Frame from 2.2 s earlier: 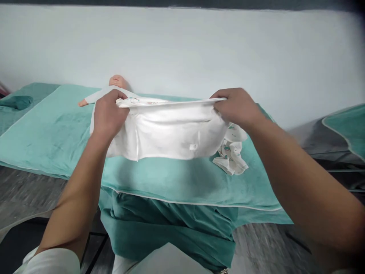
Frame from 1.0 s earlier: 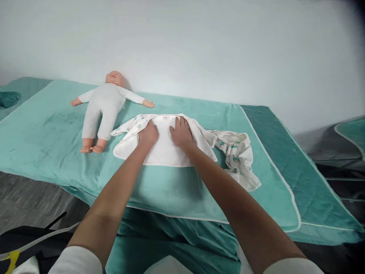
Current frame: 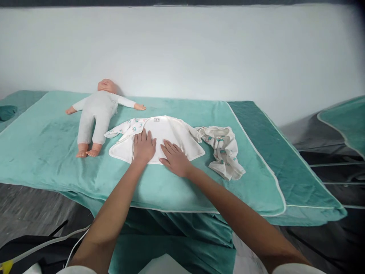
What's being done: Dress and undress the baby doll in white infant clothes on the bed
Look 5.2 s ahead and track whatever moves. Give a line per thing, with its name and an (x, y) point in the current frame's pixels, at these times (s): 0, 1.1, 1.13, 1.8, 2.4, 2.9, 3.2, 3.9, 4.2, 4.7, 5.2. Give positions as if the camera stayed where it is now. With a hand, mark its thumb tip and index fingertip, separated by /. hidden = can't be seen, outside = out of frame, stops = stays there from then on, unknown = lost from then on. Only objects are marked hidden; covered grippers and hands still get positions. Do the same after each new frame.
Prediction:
white printed baby shirt: (160, 139) (161, 140) (161, 141) (161, 140) (160, 138) (160, 140) (159, 140) (158, 143) (156, 147) stops
left hand: (155, 139)/(149, 131) (154, 144)/(152, 136) (154, 144)/(152, 137) (153, 144)/(152, 137) (181, 154)/(180, 142) (195, 159)/(190, 159) (197, 160)/(192, 162) (124, 147)/(118, 140) (121, 138)/(108, 130) (117, 140)/(114, 132) (124, 145)/(124, 144)
right hand: (160, 159)/(158, 147) (198, 135)/(205, 131) (198, 136)/(205, 133) (194, 126)/(193, 120) (188, 121)/(190, 124) (189, 125)/(187, 122) (177, 130)/(174, 124) (171, 139)/(170, 130) (139, 128)/(144, 123) (137, 131)/(140, 125) (137, 132)/(137, 126)

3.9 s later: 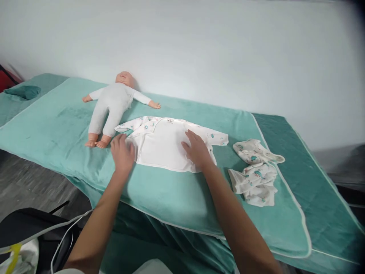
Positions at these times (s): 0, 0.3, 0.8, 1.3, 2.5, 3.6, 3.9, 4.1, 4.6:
baby doll: (115, 102) (115, 102) (115, 102) (115, 102) (115, 102) (113, 102) (114, 101) (110, 93) (168, 130)
left hand: (132, 143)/(128, 135) (131, 133)/(120, 123) (126, 134)/(125, 126) (133, 141)/(133, 140) (137, 149)/(141, 147) (106, 110)/(105, 108) (101, 100)/(106, 104) (92, 93)/(99, 95) (161, 135)/(159, 127)
right hand: (183, 143)/(183, 133) (151, 126)/(156, 122) (148, 128)/(152, 123) (148, 130)/(149, 124) (154, 128)/(151, 122) unknown

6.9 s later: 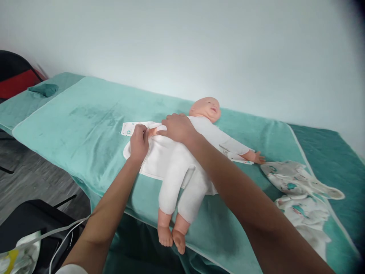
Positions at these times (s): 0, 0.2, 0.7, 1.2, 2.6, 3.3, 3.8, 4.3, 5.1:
white printed baby shirt: (158, 158) (155, 159) (153, 154) (198, 166) (182, 150) (197, 156) (193, 157) (205, 148) (183, 142)
baby doll: (188, 154) (187, 153) (190, 149) (182, 140) (182, 147) (176, 142) (174, 140) (167, 130) (174, 150)
left hand: (147, 130)/(147, 133) (157, 132)/(156, 135) (155, 127)/(154, 128) (166, 118)/(165, 121) (179, 111)/(184, 111) (212, 131)/(216, 124) (205, 121)/(213, 117) (195, 127)/(201, 121) (181, 111)/(183, 110)
right hand: (158, 131)/(164, 129) (158, 128)/(161, 125) (218, 132)/(220, 134) (201, 135)/(203, 126) (236, 134)/(239, 133) (250, 129)/(250, 124) (209, 141)/(218, 147) (273, 125)/(251, 134) (209, 151)/(198, 138)

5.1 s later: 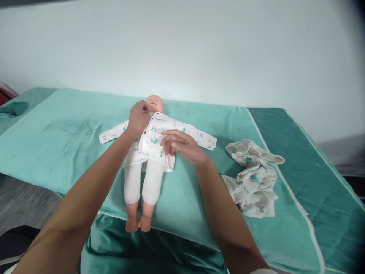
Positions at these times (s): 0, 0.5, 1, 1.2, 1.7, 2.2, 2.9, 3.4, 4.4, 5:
white printed baby shirt: (154, 141) (154, 141) (150, 136) (147, 137) (150, 140) (155, 129) (159, 127) (158, 127) (146, 134) (146, 134)
baby doll: (148, 148) (148, 148) (148, 148) (148, 148) (148, 148) (156, 137) stops
white printed baby pants: (253, 178) (253, 178) (253, 178) (253, 178) (253, 178) (253, 178) (253, 178) (253, 178) (248, 177) (181, 172)
left hand: (149, 113)/(151, 112) (152, 122)/(150, 127) (139, 164)/(140, 161) (136, 164)/(140, 164) (126, 151)/(127, 147) (142, 129)/(144, 125) (120, 131)/(116, 122) (110, 129)/(113, 122) (149, 195)/(150, 171) (149, 191)/(154, 177)
right hand: (170, 145)/(162, 135) (172, 130)/(173, 128) (151, 164)/(151, 149) (154, 159)/(152, 155) (177, 145)/(177, 149) (173, 129)/(176, 129) (208, 124)/(210, 120) (207, 130)/(216, 120) (228, 152)/(232, 149) (181, 156)/(167, 143)

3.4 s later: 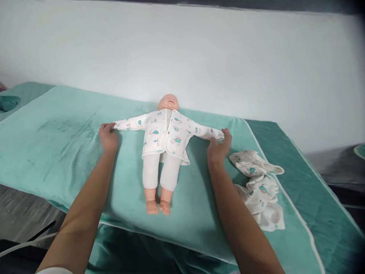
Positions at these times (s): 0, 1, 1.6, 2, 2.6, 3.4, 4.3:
white printed baby pants: (261, 186) (252, 189) (194, 191) (159, 230) hidden outside (146, 233)
left hand: (113, 131)/(117, 124) (158, 205)/(160, 180) (161, 201)/(165, 186) (143, 174)/(138, 146) unknown
right hand: (213, 138)/(221, 129) (232, 161)/(236, 158) (198, 166)/(183, 151) (153, 161)/(155, 165) unknown

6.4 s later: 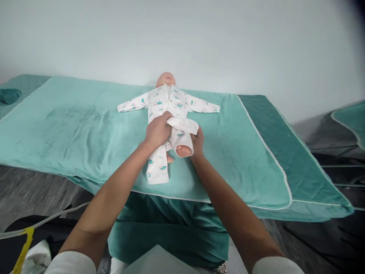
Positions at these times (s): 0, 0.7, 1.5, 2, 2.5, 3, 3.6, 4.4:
white printed baby pants: (169, 145) (160, 146) (161, 145) (160, 146) (164, 144) (165, 144) (165, 141) (168, 141)
left hand: (169, 126)/(174, 123) (159, 127)/(157, 127) (157, 125)/(153, 130) (155, 123)/(152, 129) (165, 137)/(157, 134) (166, 137)/(160, 131) (159, 128)/(159, 127) (163, 132)/(161, 129)

